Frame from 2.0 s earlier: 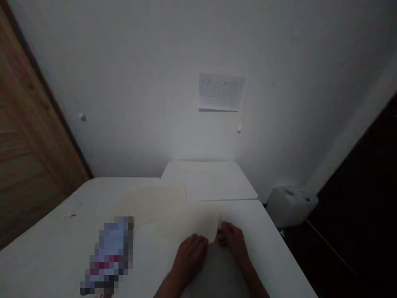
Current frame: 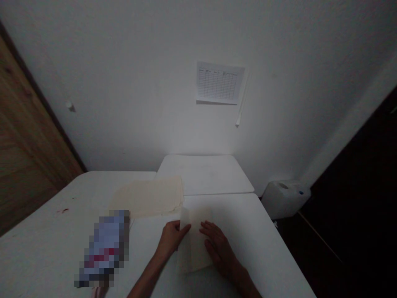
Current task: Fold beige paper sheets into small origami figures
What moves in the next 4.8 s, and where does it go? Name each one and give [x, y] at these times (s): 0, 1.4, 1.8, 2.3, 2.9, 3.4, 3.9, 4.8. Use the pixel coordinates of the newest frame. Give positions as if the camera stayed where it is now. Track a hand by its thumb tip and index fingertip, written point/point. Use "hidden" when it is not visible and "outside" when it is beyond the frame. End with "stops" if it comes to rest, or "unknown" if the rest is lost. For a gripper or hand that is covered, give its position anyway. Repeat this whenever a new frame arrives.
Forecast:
beige paper sheet: [196, 240] [202, 239] [202, 242] [203, 243] [203, 244] [203, 246] [204, 250] [205, 253]
right hand: [207, 243]/[200, 231] [210, 223]/[212, 209] [210, 223]/[213, 210] [208, 226]/[213, 210] [207, 227]/[213, 210] [210, 219]/[212, 209] stops

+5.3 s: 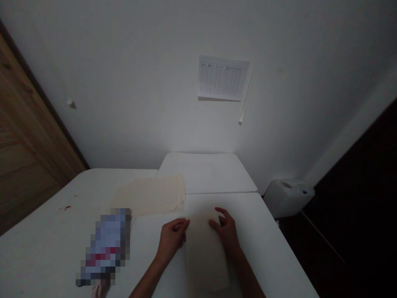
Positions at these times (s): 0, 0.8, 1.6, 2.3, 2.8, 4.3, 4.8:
beige paper sheet: [207, 252] [204, 251] [204, 250] [204, 249] [203, 249] [205, 240] [203, 235]
right hand: [211, 220]/[215, 209] [215, 213]/[214, 214] [216, 212]/[214, 212] [215, 214]/[213, 216] [215, 214]/[214, 217] [218, 212]/[216, 214] [217, 215]/[215, 217]

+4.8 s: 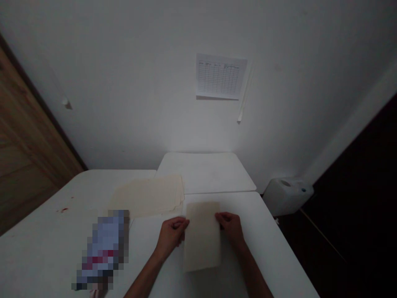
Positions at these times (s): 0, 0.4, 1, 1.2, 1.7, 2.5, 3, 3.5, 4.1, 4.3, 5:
beige paper sheet: [202, 235] [204, 230] [203, 226] [205, 225] [203, 220] [205, 217] [203, 214] [202, 217] [202, 221] stops
left hand: [190, 219]/[188, 226] [193, 223]/[190, 231] [191, 221]/[189, 229] [192, 222]/[190, 231] [192, 222]/[189, 232] [194, 224]/[189, 234] [192, 222]/[189, 232] [192, 222]/[188, 233] [193, 226]/[185, 238] [192, 226]/[185, 238] [191, 234]/[185, 248]
right hand: [216, 214]/[214, 217] [219, 212]/[217, 214] [218, 215]/[215, 217] [219, 214]/[217, 216] [220, 214]/[216, 215] [219, 214]/[217, 217] [218, 216]/[216, 218] [217, 217]/[216, 219] [219, 222]/[215, 222] [219, 233]/[216, 225] [219, 238]/[216, 226]

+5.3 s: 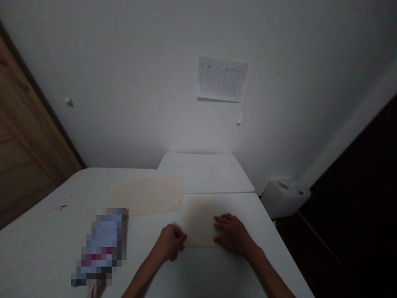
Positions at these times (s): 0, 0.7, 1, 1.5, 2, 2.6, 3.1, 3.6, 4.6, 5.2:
left hand: [187, 234]/[182, 246] [201, 272]/[211, 248] [205, 281]/[212, 252] [194, 247]/[195, 239] [197, 250]/[188, 227] stops
right hand: [216, 241]/[214, 228] [218, 241]/[214, 230] [220, 243]/[214, 232] [216, 247]/[210, 238] [215, 250]/[208, 240] [217, 259]/[205, 247] [220, 245]/[211, 233] [226, 228]/[220, 218] [199, 225]/[193, 215] [208, 213]/[207, 199]

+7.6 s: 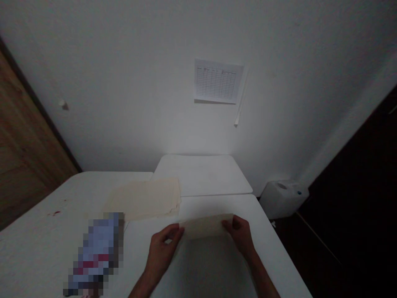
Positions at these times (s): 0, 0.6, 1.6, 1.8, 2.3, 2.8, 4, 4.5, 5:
beige paper sheet: [205, 227] [206, 230] [206, 231] [205, 232] [206, 231] [197, 235] [193, 239] [205, 246] [207, 250]
left hand: [184, 229]/[183, 230] [186, 231]/[183, 242] [189, 224]/[186, 237] [190, 225]/[186, 239] [188, 224]/[186, 237] [190, 225]/[187, 239] [192, 225]/[189, 238] [201, 233]/[197, 245] [195, 228]/[193, 225]
right hand: [223, 221]/[223, 223] [222, 226]/[222, 222] [224, 224]/[225, 222] [225, 223]/[224, 221] [228, 220]/[227, 223] [210, 236]/[208, 226] [201, 250]/[200, 229] [208, 222]/[209, 215] [206, 228]/[207, 220]

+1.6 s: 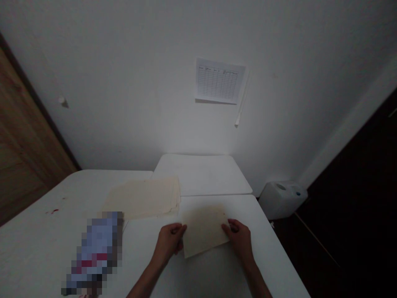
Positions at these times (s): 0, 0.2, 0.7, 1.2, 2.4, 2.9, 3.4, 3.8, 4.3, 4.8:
beige paper sheet: [205, 231] [204, 232] [205, 231] [196, 235] [192, 238] [204, 245] [206, 250] stops
left hand: [188, 224]/[185, 237] [189, 225]/[185, 239] [187, 224]/[185, 237] [189, 225]/[186, 238] [191, 225]/[188, 238] [200, 233]/[196, 244] [194, 228]/[192, 225] [195, 227]/[192, 226] stops
right hand: [224, 224]/[225, 222] [224, 223]/[224, 222] [227, 221]/[226, 223] [209, 236]/[207, 226] [200, 250]/[199, 228] [207, 222]/[208, 215] [205, 228]/[207, 220] stops

